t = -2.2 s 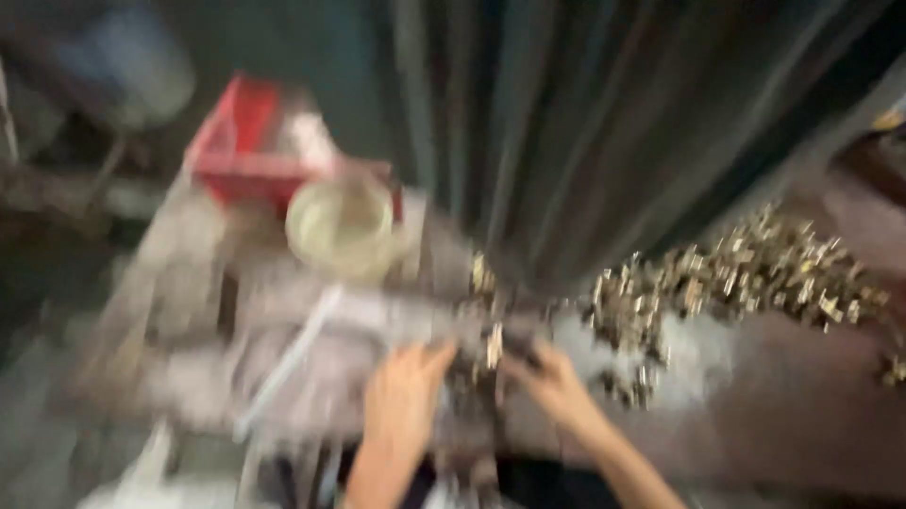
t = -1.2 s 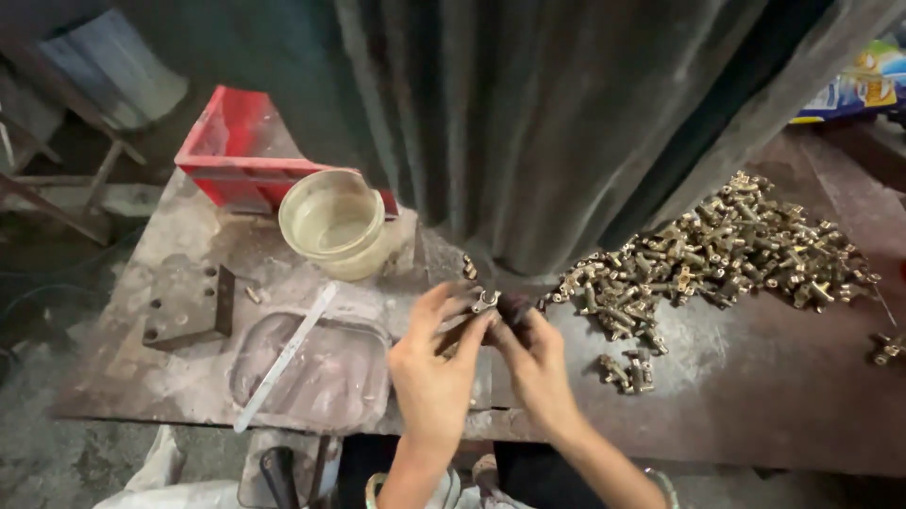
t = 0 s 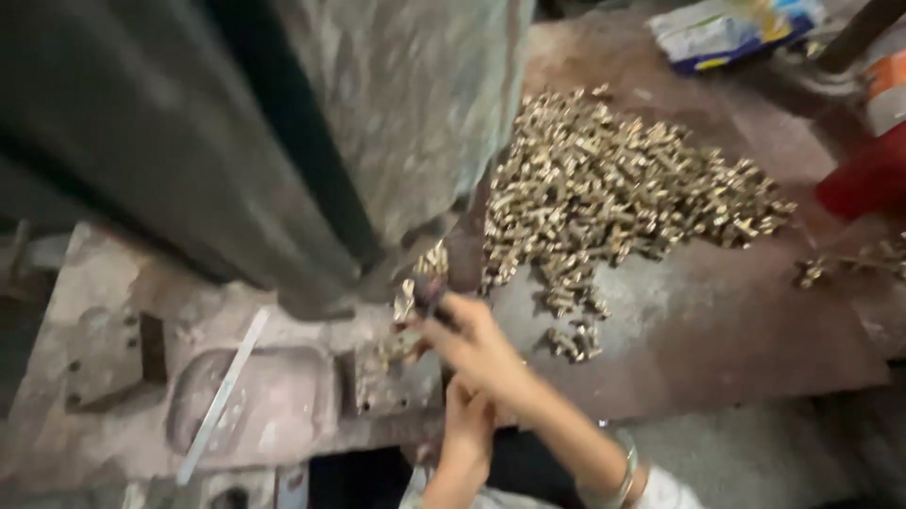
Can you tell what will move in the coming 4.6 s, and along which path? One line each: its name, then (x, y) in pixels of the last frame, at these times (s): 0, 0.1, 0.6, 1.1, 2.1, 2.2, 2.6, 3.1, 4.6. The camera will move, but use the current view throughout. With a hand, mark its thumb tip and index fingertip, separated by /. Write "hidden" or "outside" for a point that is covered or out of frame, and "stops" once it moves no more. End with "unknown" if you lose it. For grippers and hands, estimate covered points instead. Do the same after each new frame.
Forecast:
dark rag: (432, 300) (433, 291) (432, 303) (430, 311) (422, 300) (420, 298) (421, 298) (429, 300) (414, 378)
brass T-fitting: (405, 298) (410, 302) (399, 316) (402, 311) (408, 312) (407, 310) (410, 308) (412, 308) (176, 201)
brass T-fitting: hidden hidden (406, 397) (403, 381) (403, 381) (403, 381) (403, 381) (389, 356) hidden
small brass pin: hidden hidden (467, 375) (422, 393) (334, 429) (374, 418) hidden hidden hidden
left hand: (493, 382)/(492, 376) (483, 444)/(483, 430) (401, 440)/(417, 393) (495, 392)/(497, 373) (337, 448)/(334, 430) (374, 441)/(366, 428) (393, 423)/(382, 412) (380, 369)/(380, 352) (263, 361)/(254, 339)
right hand: (418, 322)/(410, 317) (421, 314)/(412, 310) (422, 321)/(409, 319) (405, 341)/(392, 329) (418, 326)/(407, 323) (417, 327)/(406, 325) (418, 326)/(404, 317) (420, 327)/(411, 324) (451, 412)/(430, 399)

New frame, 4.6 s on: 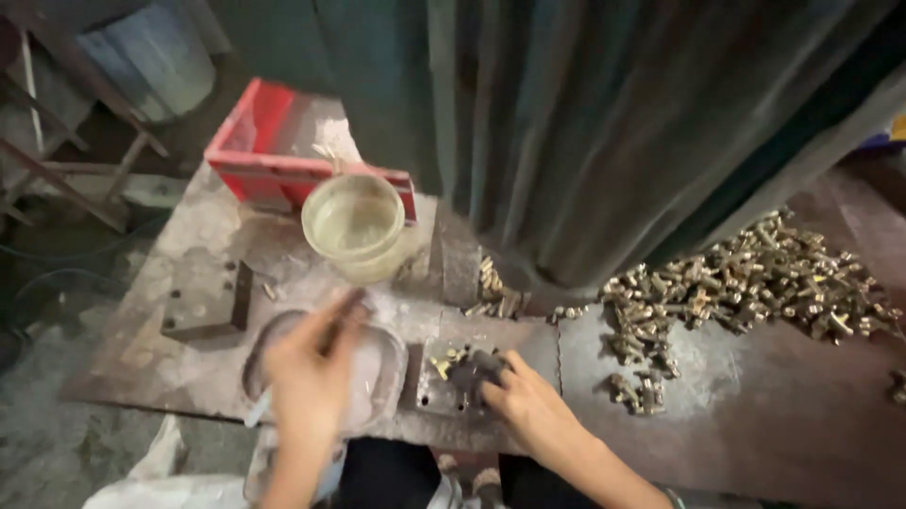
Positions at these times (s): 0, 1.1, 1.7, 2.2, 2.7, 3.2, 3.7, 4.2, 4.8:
dark rag: (478, 372) (534, 306) (526, 299) (528, 292) (526, 305) (511, 300) (515, 301) (517, 300) (519, 320)
brass T-fitting: hidden hidden (532, 422) (500, 395) (474, 372) (474, 372) (474, 372) (470, 368) (456, 368)
small brass pin: hidden hidden hidden (564, 365) (473, 380) (370, 397) (455, 400) hidden hidden
left hand: (361, 318)/(355, 295) (613, 347)/(625, 336) (526, 440)/(537, 408) (472, 391)/(467, 363) (496, 428)/(504, 412) (362, 392)/(364, 381) (449, 420)/(445, 406) (443, 374)/(446, 342) (443, 378)/(428, 348)
right hand: (508, 414)/(491, 396) (510, 326)/(500, 320) (508, 319)/(494, 317) (509, 319)/(493, 316) (505, 323)/(494, 318) (503, 328)/(490, 317) (503, 321)/(490, 312) (502, 320)/(490, 309) (498, 330)/(488, 326)

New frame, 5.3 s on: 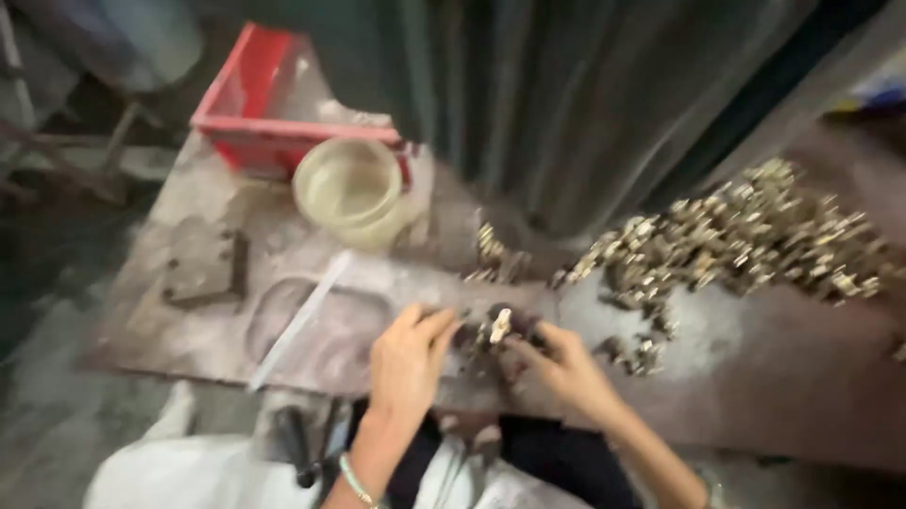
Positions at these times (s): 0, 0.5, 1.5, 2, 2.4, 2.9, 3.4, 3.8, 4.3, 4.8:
dark rag: (521, 327) (477, 342) (533, 294) (518, 292) (526, 287) (523, 305) (510, 282) (504, 283) (509, 288) (513, 280)
brass T-fitting: hidden hidden hidden (520, 400) (489, 376) (459, 352) (459, 352) (459, 352) (459, 352) (477, 356)
small brass pin: hidden hidden hidden hidden (542, 333) (491, 351) (442, 368) (405, 381) (456, 364) hidden
left hand: (442, 359)/(443, 346) (355, 301)/(353, 290) (639, 310)/(624, 298) (503, 401)/(499, 370) (464, 388)/(455, 350) (545, 402)/(546, 386) (359, 379)/(363, 372) (399, 404)/(400, 393) (456, 387)/(451, 371) (489, 383)/(469, 333)
right hand: (510, 366)/(503, 355) (502, 375)/(494, 360) (508, 309)/(500, 306) (504, 313)/(492, 311) (507, 302)/(489, 297) (512, 309)/(503, 304) (497, 308)/(486, 303) (498, 310)/(485, 303) (496, 311)/(483, 302) (502, 304)/(487, 291)

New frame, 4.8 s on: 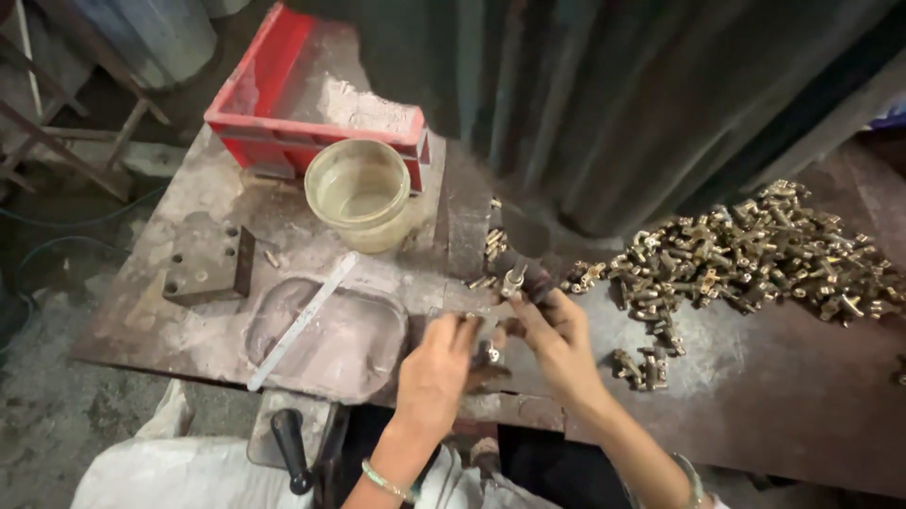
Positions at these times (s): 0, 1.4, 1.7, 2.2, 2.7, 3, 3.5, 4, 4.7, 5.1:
dark rag: (529, 279) (513, 398) (485, 354) (531, 311) (540, 294) (541, 292) (554, 294) (538, 286) (538, 280) (532, 285)
brass T-fitting: (512, 283) hidden (346, 128) hidden hidden hidden hidden hidden hidden hidden
brass T-fitting: (488, 353) (494, 355) (501, 333) (512, 295) (507, 299) (506, 296) (521, 302) (508, 299) (518, 285) (513, 293)
brass T-fitting: hidden hidden hidden hidden hidden (610, 335) (544, 378) (514, 367) (476, 353) (476, 353)
small brass pin: hidden hidden hidden hidden hidden hidden hidden (542, 349) (457, 357) (398, 363)
left hand: (499, 381)/(481, 329) (485, 407)/(482, 387) (378, 295)/(359, 260) (509, 308)/(504, 278) (648, 310)/(663, 289) (593, 350)/(594, 327) (508, 405)/(537, 376) (506, 370)/(514, 342) (375, 368)/(380, 362) (381, 374)/(379, 362)
right hand: (517, 302)/(502, 289) (518, 424)/(518, 410) (515, 387)/(511, 380) (523, 314)/(511, 299) (519, 306)/(508, 300) (521, 307)/(511, 303) (531, 301)/(514, 299) (525, 302)/(507, 295) (523, 301)/(511, 289) (520, 308)/(505, 294)

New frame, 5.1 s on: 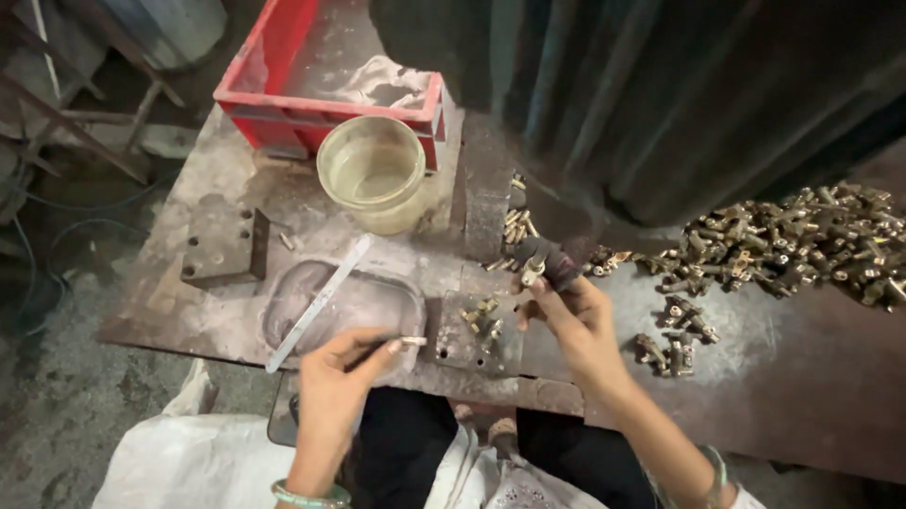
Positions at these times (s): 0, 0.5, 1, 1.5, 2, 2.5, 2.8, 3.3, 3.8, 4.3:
dark rag: (552, 263) (555, 260) (548, 263) (550, 268) (541, 314) (546, 280) (539, 304) (495, 331) (552, 288) (552, 281)
brass T-fitting: (532, 271) (533, 265) (527, 266) (528, 269) (520, 315) (517, 278) (514, 299) hidden hidden hidden
brass T-fitting: (490, 335) (490, 335) (486, 326) (480, 336) (486, 346) hidden hidden hidden (525, 280) (530, 283)
small brass pin: (413, 341) (481, 347) hidden hidden hidden hidden hidden hidden hidden hidden
left hand: (396, 351)/(394, 340) (476, 372)/(471, 358) (468, 320)/(472, 290) (474, 349)/(466, 318) (465, 323)/(480, 292) (501, 314)/(526, 276) (473, 298)/(466, 282) (419, 289)/(413, 257) (520, 303)/(491, 262) (624, 366)/(645, 337)
right hand: (539, 286)/(524, 272) (536, 286)/(522, 272) (534, 280)/(521, 269) (534, 289)/(519, 279) (532, 322)/(521, 300) (526, 301)/(515, 289) (521, 338)/(517, 342) (516, 367)/(505, 352) (534, 297)/(524, 284) (525, 290)/(520, 293)

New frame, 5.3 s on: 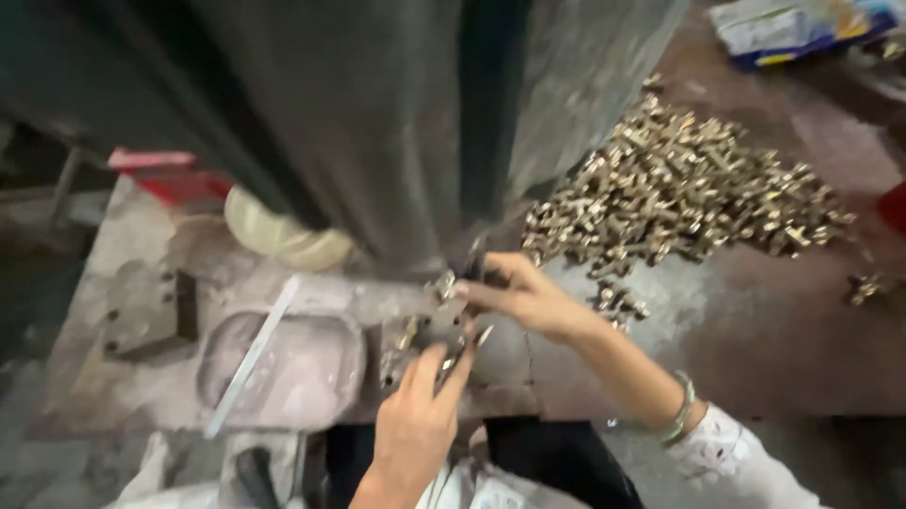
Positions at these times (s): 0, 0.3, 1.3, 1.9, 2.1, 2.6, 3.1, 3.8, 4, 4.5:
dark rag: (481, 269) (477, 259) (470, 269) (468, 272) (469, 273) (482, 277) (474, 293) (478, 296) (486, 326) (536, 378)
brass T-fitting: (446, 286) (447, 280) (447, 279) (445, 282) (446, 281) (451, 274) (448, 285) (443, 298) (462, 328) (277, 198)
brass T-fitting: (447, 363) (442, 359) (421, 345) (421, 345) (421, 345) (400, 329) (395, 314) (412, 333) (415, 336) (425, 348)
small brass pin: (484, 335) (484, 335) (325, 386) hidden hidden hidden hidden hidden hidden hidden
left hand: (447, 394)/(465, 351) (451, 359)/(452, 330) (332, 384)/(329, 371) (417, 381)/(408, 366) (414, 363)/(398, 352) (407, 346)/(391, 321) (390, 346)/(357, 306) (407, 349)/(405, 319) (399, 343)/(400, 315) (295, 325)/(266, 292)
right hand: (465, 285)/(452, 282) (460, 287)/(450, 286) (463, 290)/(448, 279) (458, 294)/(446, 288) (459, 293)/(449, 288) (464, 296)/(457, 298) (464, 298)/(454, 299) (472, 321)/(464, 313) (475, 331)/(466, 319) (537, 414)/(533, 392)

